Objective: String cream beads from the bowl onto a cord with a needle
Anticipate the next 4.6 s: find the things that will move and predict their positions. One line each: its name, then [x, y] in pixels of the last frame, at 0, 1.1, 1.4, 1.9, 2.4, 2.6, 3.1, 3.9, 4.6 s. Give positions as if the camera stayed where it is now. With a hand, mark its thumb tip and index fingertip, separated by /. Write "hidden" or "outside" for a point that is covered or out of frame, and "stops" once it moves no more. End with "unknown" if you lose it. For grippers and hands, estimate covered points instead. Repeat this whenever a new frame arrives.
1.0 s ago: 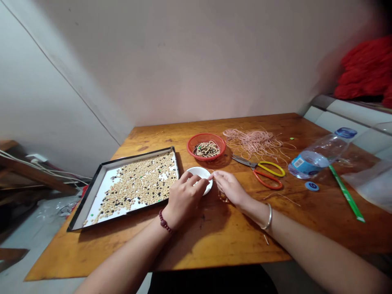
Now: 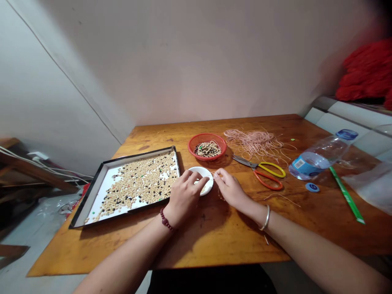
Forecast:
left hand: [201, 184]/[207, 180] [205, 183]/[210, 180] [205, 183]/[206, 182] [204, 184]/[205, 184] [191, 172]/[186, 161] [196, 172]/[193, 166] [204, 177]/[206, 176] [201, 176]/[202, 177] [198, 178]/[198, 177]

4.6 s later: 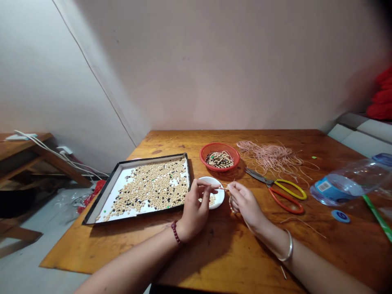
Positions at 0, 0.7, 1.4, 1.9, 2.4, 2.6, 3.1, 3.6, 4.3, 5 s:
left hand: [211, 188]/[211, 187] [215, 190]/[216, 189] [211, 190]/[213, 189] [208, 185]/[206, 185] [205, 182]/[204, 183] [212, 186]/[210, 186] [213, 187]/[211, 186] [214, 189]/[213, 186] [214, 187]/[211, 186] [209, 182]/[206, 182]

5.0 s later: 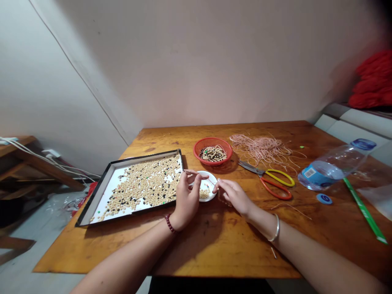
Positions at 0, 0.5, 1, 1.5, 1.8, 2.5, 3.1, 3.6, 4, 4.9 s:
beaded pink cord: [223, 200] [223, 201] [225, 204] [221, 205] [213, 200] [219, 207] [220, 209] [220, 206] [212, 204] [216, 209]
left hand: [201, 175]/[199, 176] [200, 175]/[198, 176] [199, 176]/[197, 177] [200, 178]/[197, 178] [203, 182]/[200, 181] [194, 176]/[191, 176] [192, 174]/[188, 176] [191, 174]/[188, 175] [191, 174]/[187, 175] [199, 181]/[195, 181]
right hand: [216, 178]/[215, 192] [214, 182]/[215, 192] [215, 180]/[215, 190] [224, 174]/[214, 180] [216, 181]/[207, 187] [208, 191]/[209, 197] [210, 187]/[208, 195] [213, 183]/[211, 192] [220, 179]/[220, 188] [208, 196]/[205, 194]

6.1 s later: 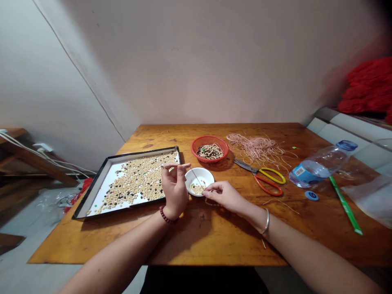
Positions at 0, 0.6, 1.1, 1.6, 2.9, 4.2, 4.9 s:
beaded pink cord: [209, 203] [212, 203] [214, 203] [214, 203] [218, 198] [223, 193] [221, 197]
left hand: [182, 165]/[179, 168] [183, 167]/[179, 168] [178, 163]/[175, 165] [176, 162]/[173, 165] [187, 164]/[184, 166] [197, 181]/[199, 179] [205, 178]/[206, 177]
right hand: [201, 194]/[202, 196] [203, 190]/[205, 194] [204, 188]/[205, 193] [204, 187]/[205, 191] [212, 178]/[214, 184] [219, 172]/[218, 177] [225, 167]/[215, 172]

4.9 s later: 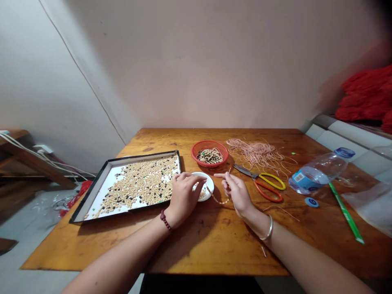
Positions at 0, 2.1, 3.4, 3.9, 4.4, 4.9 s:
beaded pink cord: [221, 203] [227, 190] [228, 208] [227, 204] [226, 203] [228, 212]
left hand: [204, 182]/[206, 182] [195, 177]/[195, 177] [202, 188]/[201, 184] [205, 190]/[201, 191] [205, 183]/[205, 183] [208, 189]/[208, 188]
right hand: [225, 172]/[215, 176] [242, 171]/[229, 169] [218, 177]/[216, 181] [222, 173]/[219, 179] [219, 175]/[216, 179] [206, 189]/[204, 186]

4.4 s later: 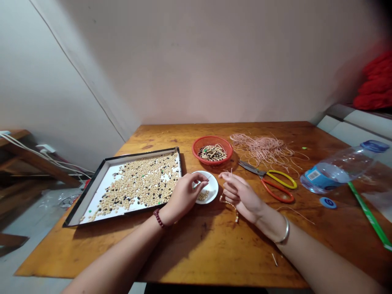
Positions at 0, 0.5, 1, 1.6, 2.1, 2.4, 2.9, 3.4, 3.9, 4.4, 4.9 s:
beaded pink cord: [232, 207] [234, 216] [233, 205] [233, 207] [233, 210] [233, 211] [234, 212] stops
left hand: [207, 183]/[207, 183] [211, 190]/[211, 189] [207, 179]/[206, 185] [206, 184]/[201, 187] [197, 184]/[196, 182] [193, 183]/[191, 187] [192, 183]/[190, 188] [191, 185]/[190, 192] [193, 182]/[193, 182] [210, 183]/[208, 183] [212, 184]/[205, 181]
right hand: [222, 175]/[220, 179] [208, 190]/[206, 187] [229, 169]/[222, 172] [218, 177]/[219, 192] [217, 178]/[217, 193] [216, 180]/[218, 195] [215, 181]/[216, 196] [214, 180]/[215, 196] [213, 181]/[215, 198] [216, 181]/[220, 199] [216, 181]/[221, 200]

